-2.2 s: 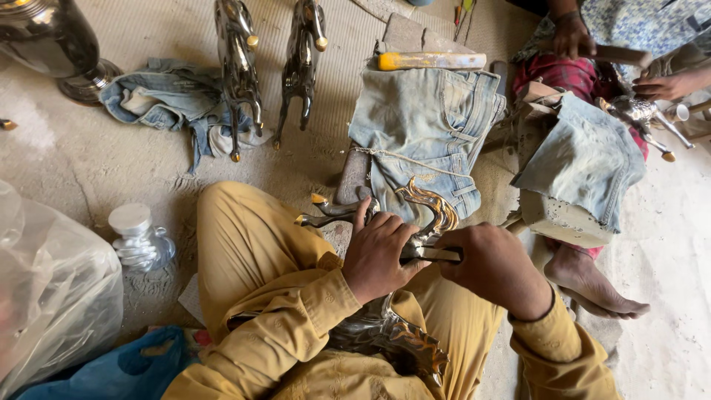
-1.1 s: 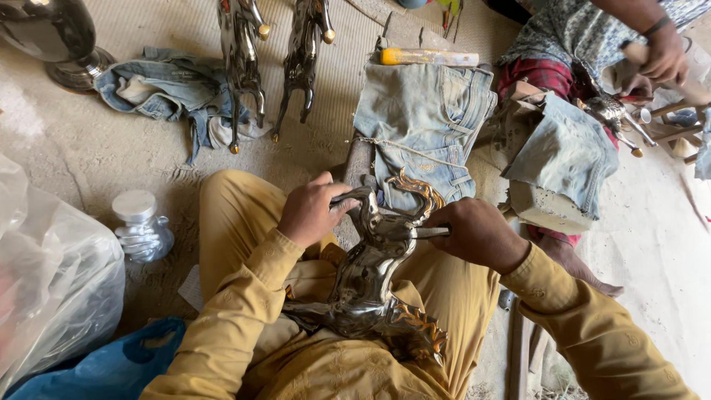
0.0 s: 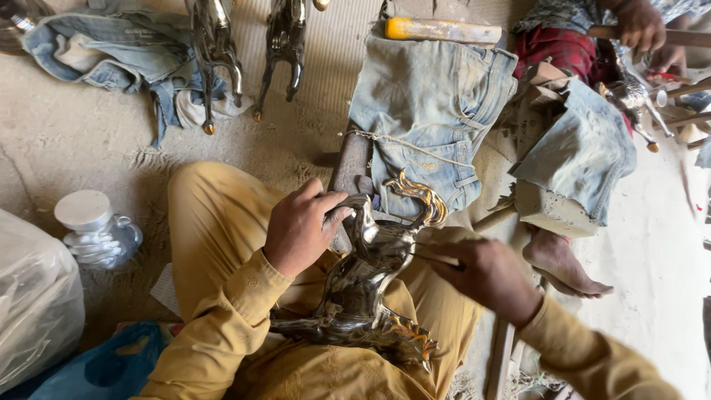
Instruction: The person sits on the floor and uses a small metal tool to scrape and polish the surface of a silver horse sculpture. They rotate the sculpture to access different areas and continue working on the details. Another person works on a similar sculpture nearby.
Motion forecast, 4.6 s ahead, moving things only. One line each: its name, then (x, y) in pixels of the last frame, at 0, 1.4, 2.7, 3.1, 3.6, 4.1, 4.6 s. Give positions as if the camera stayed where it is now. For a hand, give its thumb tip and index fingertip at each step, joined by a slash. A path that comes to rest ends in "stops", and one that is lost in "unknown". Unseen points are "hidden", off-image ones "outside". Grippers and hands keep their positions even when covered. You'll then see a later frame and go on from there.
silver horse sculpture with gold mane: (358, 280) (374, 273) (438, 161) (435, 176) (450, 181) (443, 182) (444, 182)
small two-pronged metal scraping tool: (433, 253) hidden (496, 217) (476, 238) (473, 242) (509, 157) (504, 152)
left hand: (349, 212)/(344, 196) (356, 207)/(346, 190) (475, 70)/(455, 54) (447, 123)/(479, 63) (472, 167)/(454, 105) (486, 165)/(446, 114) (482, 161)/(451, 114)
right hand: (431, 265)/(423, 249) (425, 270)/(444, 258) (469, 222)/(490, 215) (449, 243)/(467, 233) (457, 247)/(477, 233) (512, 170)/(515, 152) (510, 164)/(511, 147)

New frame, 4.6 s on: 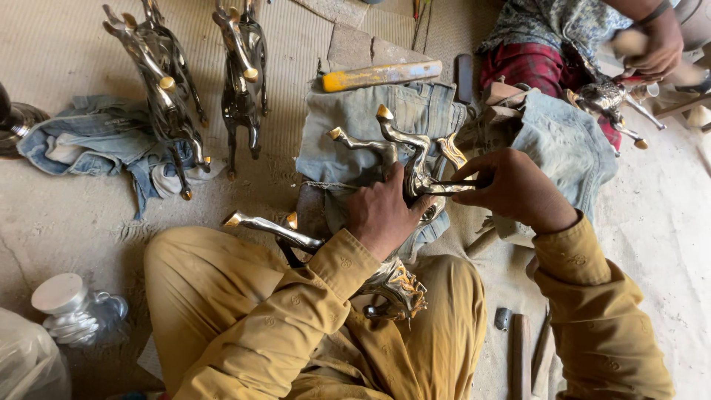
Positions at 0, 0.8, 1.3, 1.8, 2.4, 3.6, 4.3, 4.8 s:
small two-pronged metal scraping tool: (450, 188) (453, 191) (455, 194) (443, 209) (444, 191) (433, 233) (433, 230) (420, 228)
left hand: (436, 197)/(398, 155) (414, 244)/(395, 188) (414, 244)/(396, 186) (415, 245)/(396, 190) (414, 245)/(398, 190) (410, 240)/(385, 190) (415, 237)/(387, 189) (386, 262)/(379, 195)
right hand: (457, 199)/(456, 182) (444, 202)/(448, 205) (456, 202)/(454, 196) (443, 220)/(435, 198) (463, 203)/(443, 193) (432, 243)/(431, 226) (431, 241)/(430, 224) (428, 232)/(427, 228)

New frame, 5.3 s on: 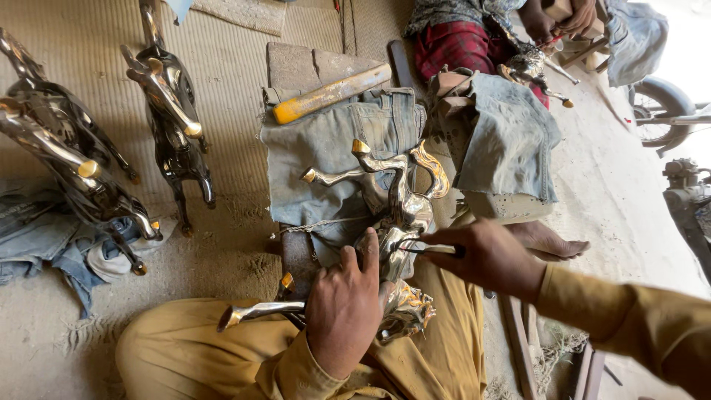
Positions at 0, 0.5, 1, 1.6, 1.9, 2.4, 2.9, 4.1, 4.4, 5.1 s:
silver horse sculpture with gold mane: (393, 247) (394, 245) (394, 245) (387, 248) (394, 248) (387, 254) (375, 243) (406, 243) stops
small two-pronged metal scraping tool: (428, 248) (407, 257) (413, 269) (431, 285) (440, 294) (424, 305) (453, 263) (427, 278) (424, 277) (435, 265)
left hand: (393, 288)/(368, 227) (391, 285)/(367, 227) (390, 288)/(369, 225) (390, 286)/(369, 224) (390, 276)/(366, 226) (348, 283)/(327, 281) (350, 279)/(334, 293) (414, 278)/(376, 220) (414, 276)/(375, 219) (412, 270)/(372, 214)
right hand: (426, 260)/(419, 246) (405, 266)/(404, 268) (414, 283)/(408, 257) (409, 249)/(417, 244) (433, 304)/(445, 276) (408, 311)/(420, 292) (436, 273)/(454, 250) (428, 291)/(427, 267) (426, 288)/(423, 268) (439, 269)/(431, 258)

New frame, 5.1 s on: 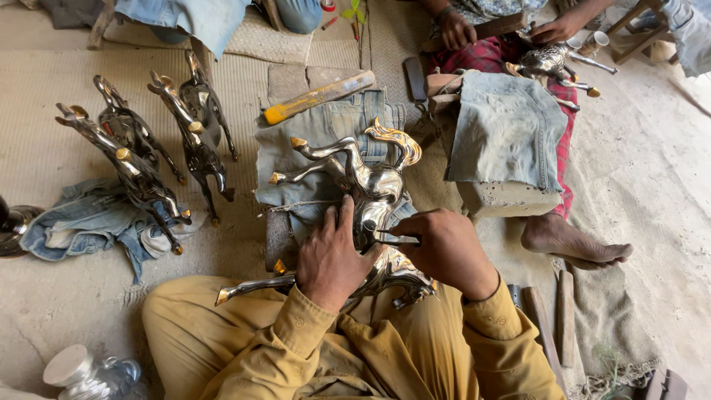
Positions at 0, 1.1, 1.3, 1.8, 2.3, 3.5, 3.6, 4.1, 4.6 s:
small two-pronged metal scraping tool: (396, 238) (395, 240) (390, 239) (400, 266) (405, 251) (403, 255) (399, 250) (385, 249) (395, 254)
left hand: (384, 247)/(343, 193) (387, 249)/(342, 195) (387, 249)/(359, 192) (382, 239)/(392, 242) (379, 238)/(390, 240) (343, 255)/(346, 238) stops
right hand: (400, 242)/(392, 231) (400, 248)/(394, 237) (401, 238)/(389, 236) (398, 272)/(407, 264) (406, 256)/(413, 254) (401, 261)/(401, 253) (401, 258)/(401, 250) (383, 252)/(385, 259) (392, 265)/(383, 247)

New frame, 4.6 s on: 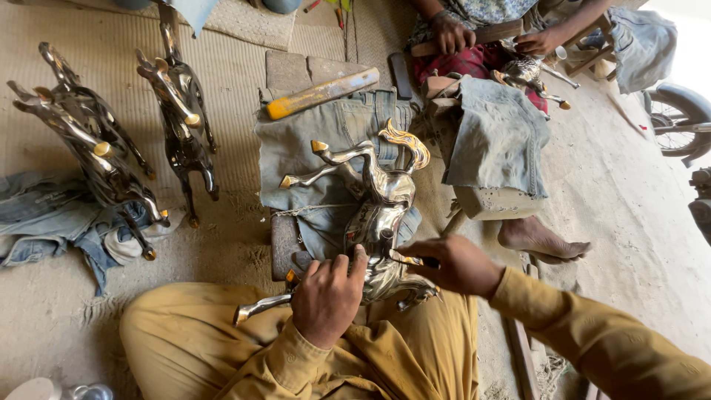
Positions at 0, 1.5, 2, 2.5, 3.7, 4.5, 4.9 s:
silver horse sculpture with gold mane: (374, 230) (362, 218) (373, 222) (392, 225) (389, 224) (388, 228) (380, 223)
small two-pronged metal scraping tool: (409, 260) (477, 219) (429, 247) (436, 254) (416, 255) (403, 249) (401, 254)
left hand: (352, 263)/(357, 246) (366, 290)/(345, 275) (383, 302)/(367, 274) (397, 254)/(391, 206) (397, 257)/(389, 205) (386, 274)/(387, 206) (383, 273)/(385, 204)
right hand: (406, 270)/(395, 252) (448, 225)/(468, 221) (415, 250)/(431, 252) (418, 252)/(428, 244) (417, 267)/(420, 253) (415, 258)/(405, 245) (405, 252)/(403, 245)

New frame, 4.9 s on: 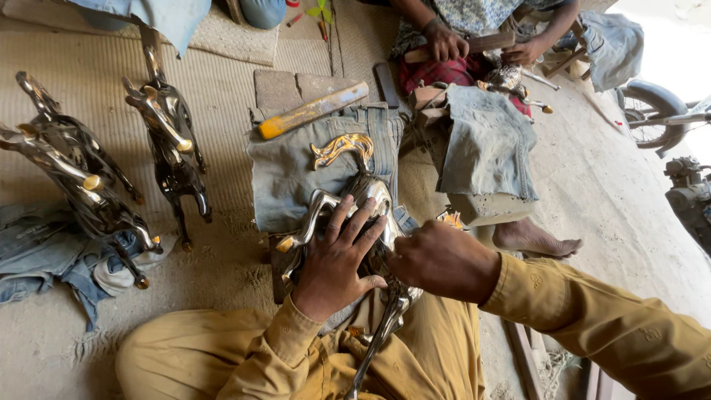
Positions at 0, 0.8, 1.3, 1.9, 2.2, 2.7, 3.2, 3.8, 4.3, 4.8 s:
silver horse sculpture with gold mane: (380, 238) (386, 242) (386, 242) (384, 239) (387, 244) (391, 245) (374, 239) (374, 215) (379, 226) (372, 229)
small two-pronged metal scraping tool: (403, 267) (400, 277) (392, 263) (409, 259) (419, 257) (459, 279) (424, 278) (407, 275) (397, 269) (395, 278)
left hand: (386, 287)/(384, 219) (386, 289)/(385, 218) (385, 289)/(384, 219) (385, 289)/(383, 220) (384, 287)/(383, 219) (376, 292)/(374, 235) (322, 227)/(297, 190) (344, 131)/(337, 116) (387, 149)/(378, 132) (357, 293)/(355, 236)
right hand: (407, 265)/(404, 258) (419, 277)/(399, 267) (419, 287)/(394, 262) (411, 272)/(417, 273) (432, 275)/(420, 255) (446, 287)/(455, 269) (415, 279)/(420, 268) (388, 276)/(402, 265) (380, 270)/(392, 258) (378, 278)/(391, 267)

